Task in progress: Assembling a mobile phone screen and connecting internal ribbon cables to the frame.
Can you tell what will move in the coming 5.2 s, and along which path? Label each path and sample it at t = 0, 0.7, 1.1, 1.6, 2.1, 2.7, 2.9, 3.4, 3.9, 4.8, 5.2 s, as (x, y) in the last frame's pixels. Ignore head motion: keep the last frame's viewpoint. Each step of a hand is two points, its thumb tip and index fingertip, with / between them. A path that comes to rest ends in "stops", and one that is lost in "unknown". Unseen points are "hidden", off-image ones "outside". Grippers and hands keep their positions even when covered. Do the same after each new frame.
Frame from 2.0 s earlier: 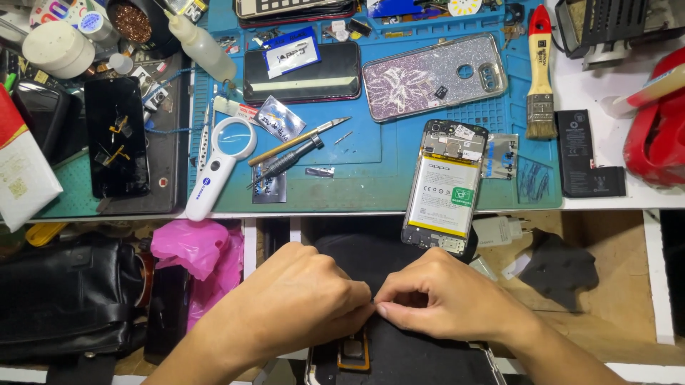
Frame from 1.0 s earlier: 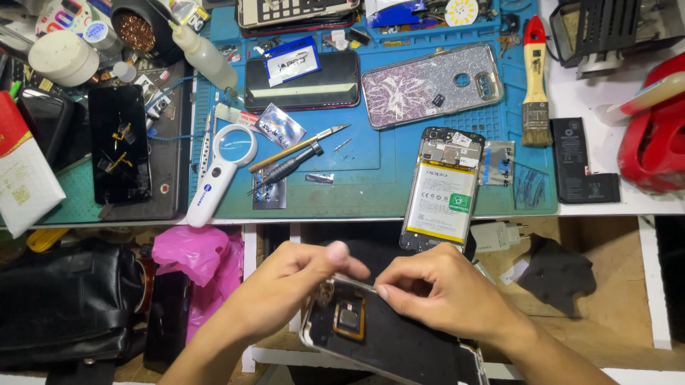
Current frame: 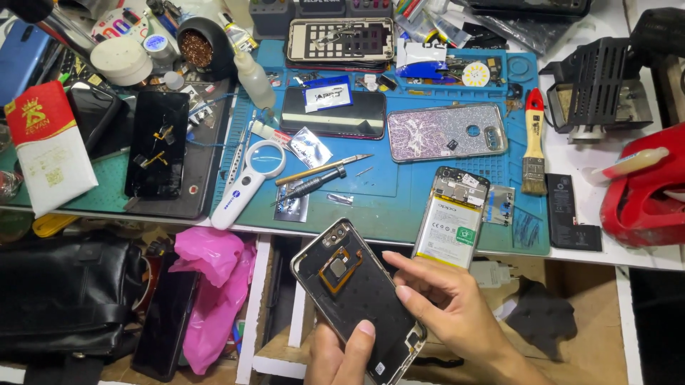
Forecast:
black phone back housing with orange ribbon cable: (359, 302) (362, 301) (363, 301) (375, 307) (383, 309) (386, 311) (387, 312) (380, 312) (379, 280) (391, 295) (391, 296)
left hand: (363, 329)/(357, 303) (369, 331)/(363, 304) (370, 332)/(368, 314) (378, 337)/(370, 294) (384, 342)/(369, 289) (386, 343)/(376, 290) (385, 344)/(377, 289) (380, 339)/(373, 291) (360, 296)/(353, 253) (363, 298)/(359, 265) (361, 298)/(358, 268)
right hand: (401, 290)/(388, 252) (401, 291)/(383, 263) (402, 293)/(384, 263) (409, 284)/(400, 271) (406, 284)/(404, 282) (410, 286)/(404, 278) (409, 287)/(402, 273) (405, 289)/(399, 266) (400, 317)/(380, 282) (411, 362)/(374, 297) (403, 366)/(373, 311)

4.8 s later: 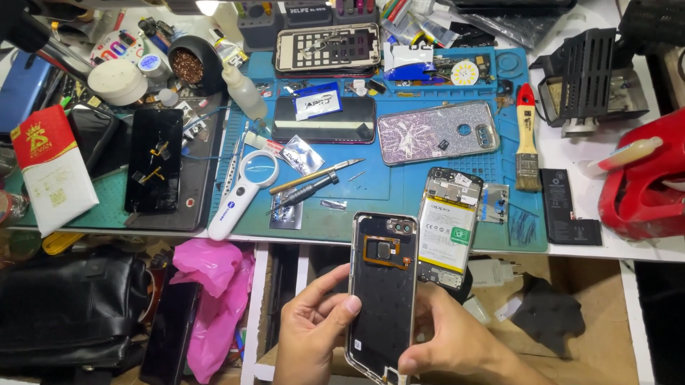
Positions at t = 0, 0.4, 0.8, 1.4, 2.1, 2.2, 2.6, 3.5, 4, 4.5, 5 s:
left hand: (356, 301)/(351, 267) (354, 300)/(351, 270) (361, 298)/(353, 265) (360, 283)/(365, 270) (363, 283)/(368, 274) (362, 284)/(367, 275) (357, 286)/(356, 276) (364, 267)/(352, 278) (368, 269)/(350, 282) (358, 277)/(363, 274) (360, 276)/(361, 278)
right hand: (398, 363)/(367, 299) (392, 367)/(366, 313) (387, 328)/(368, 284) (373, 350)/(365, 282) (370, 324)/(371, 275) (374, 325)/(374, 275) (392, 325)/(371, 276) (382, 330)/(385, 334) (385, 333)/(385, 331) (394, 328)/(374, 318) (389, 331)/(385, 339)

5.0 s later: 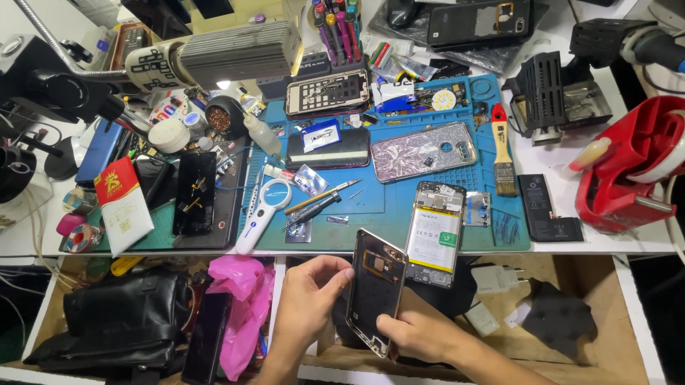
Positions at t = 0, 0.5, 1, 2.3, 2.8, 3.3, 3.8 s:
black phone back housing with orange ribbon cable: (376, 291) (375, 290) (380, 284) (400, 291) (400, 290) (393, 295) (395, 294)
left hand: (351, 272)/(353, 274) (355, 268)/(354, 269) (359, 261)/(357, 267) (384, 316)/(368, 269) (360, 303)/(362, 291) (356, 296)/(364, 298) (358, 296)/(369, 292)
right hand: (379, 319)/(377, 327) (379, 316)/(372, 321) (380, 312)/(382, 335) (410, 310)/(366, 253) (422, 306)/(394, 293) (414, 311)/(397, 305) (414, 310)/(408, 308)

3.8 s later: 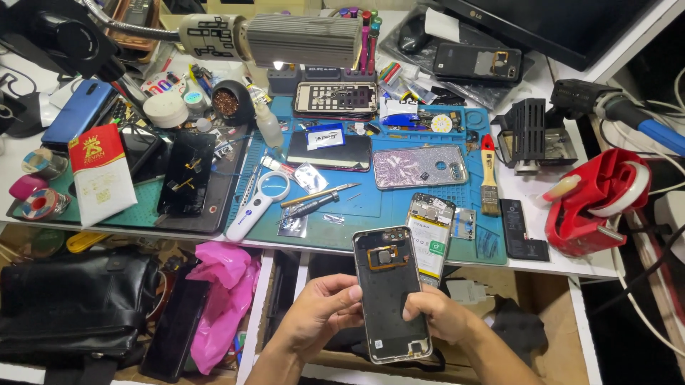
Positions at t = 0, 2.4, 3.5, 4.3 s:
black phone back housing with orange ribbon cable: (391, 294) (386, 248) (429, 240) (442, 252)
left hand: (361, 291)/(369, 289) (342, 232)/(339, 244) (394, 219)/(395, 232) (410, 256)/(404, 218)
right hand: (405, 312)/(398, 310) (421, 291)/(401, 279) (440, 259)/(400, 211) (450, 267)/(430, 259)

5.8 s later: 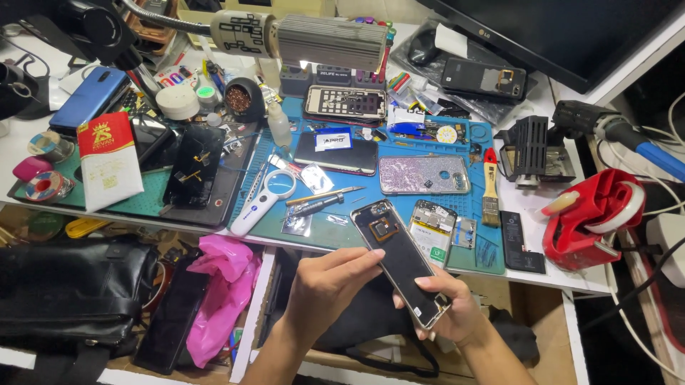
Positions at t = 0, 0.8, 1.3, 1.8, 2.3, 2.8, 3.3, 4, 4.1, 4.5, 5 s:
black phone back housing with orange ribbon cable: (400, 263) (340, 263) (321, 257) (398, 253) (399, 253) (404, 251) (395, 251) (389, 255) (391, 254) (391, 254) (400, 258)
left hand: (377, 268)/(380, 255) (302, 278)/(312, 266) (291, 265)/(295, 262) (366, 244)/(377, 244) (369, 244)/(380, 237) (361, 248)/(358, 222) (361, 251)/(364, 240) (349, 246)/(351, 253) (349, 251)/(352, 241) (349, 245)/(350, 259) (354, 242)/(357, 246)
right hand: (419, 283)/(395, 264) (370, 288)/(335, 278) (346, 280)/(318, 277) (414, 275)/(388, 263) (415, 275)/(388, 259) (413, 275)/(387, 259) (398, 274)/(376, 261) (395, 280)/(372, 265) (396, 277)/(372, 270) (393, 280)/(369, 282) (413, 280)/(384, 265)

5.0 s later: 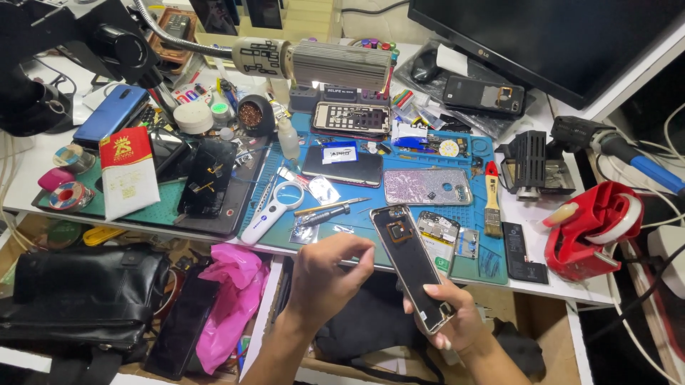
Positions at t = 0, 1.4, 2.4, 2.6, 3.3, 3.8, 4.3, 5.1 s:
black phone back housing with orange ribbon cable: (412, 267) (427, 259) (432, 258) (431, 259) (432, 259) (433, 258) (433, 258) (426, 261)
left hand: (370, 249)/(373, 253) (336, 244)/(345, 254) (303, 276)/(319, 263) (322, 253)/(317, 258) (308, 280)/(295, 282) (315, 280)/(308, 285) (280, 284)/(293, 286) (406, 263)/(411, 251)
right hand: (426, 289)/(396, 274) (439, 283)/(411, 262) (444, 282)/(415, 263) (442, 281)/(414, 260) (445, 283)/(415, 258) (444, 281)/(417, 264) (444, 282)/(422, 275) (436, 281)/(410, 266)

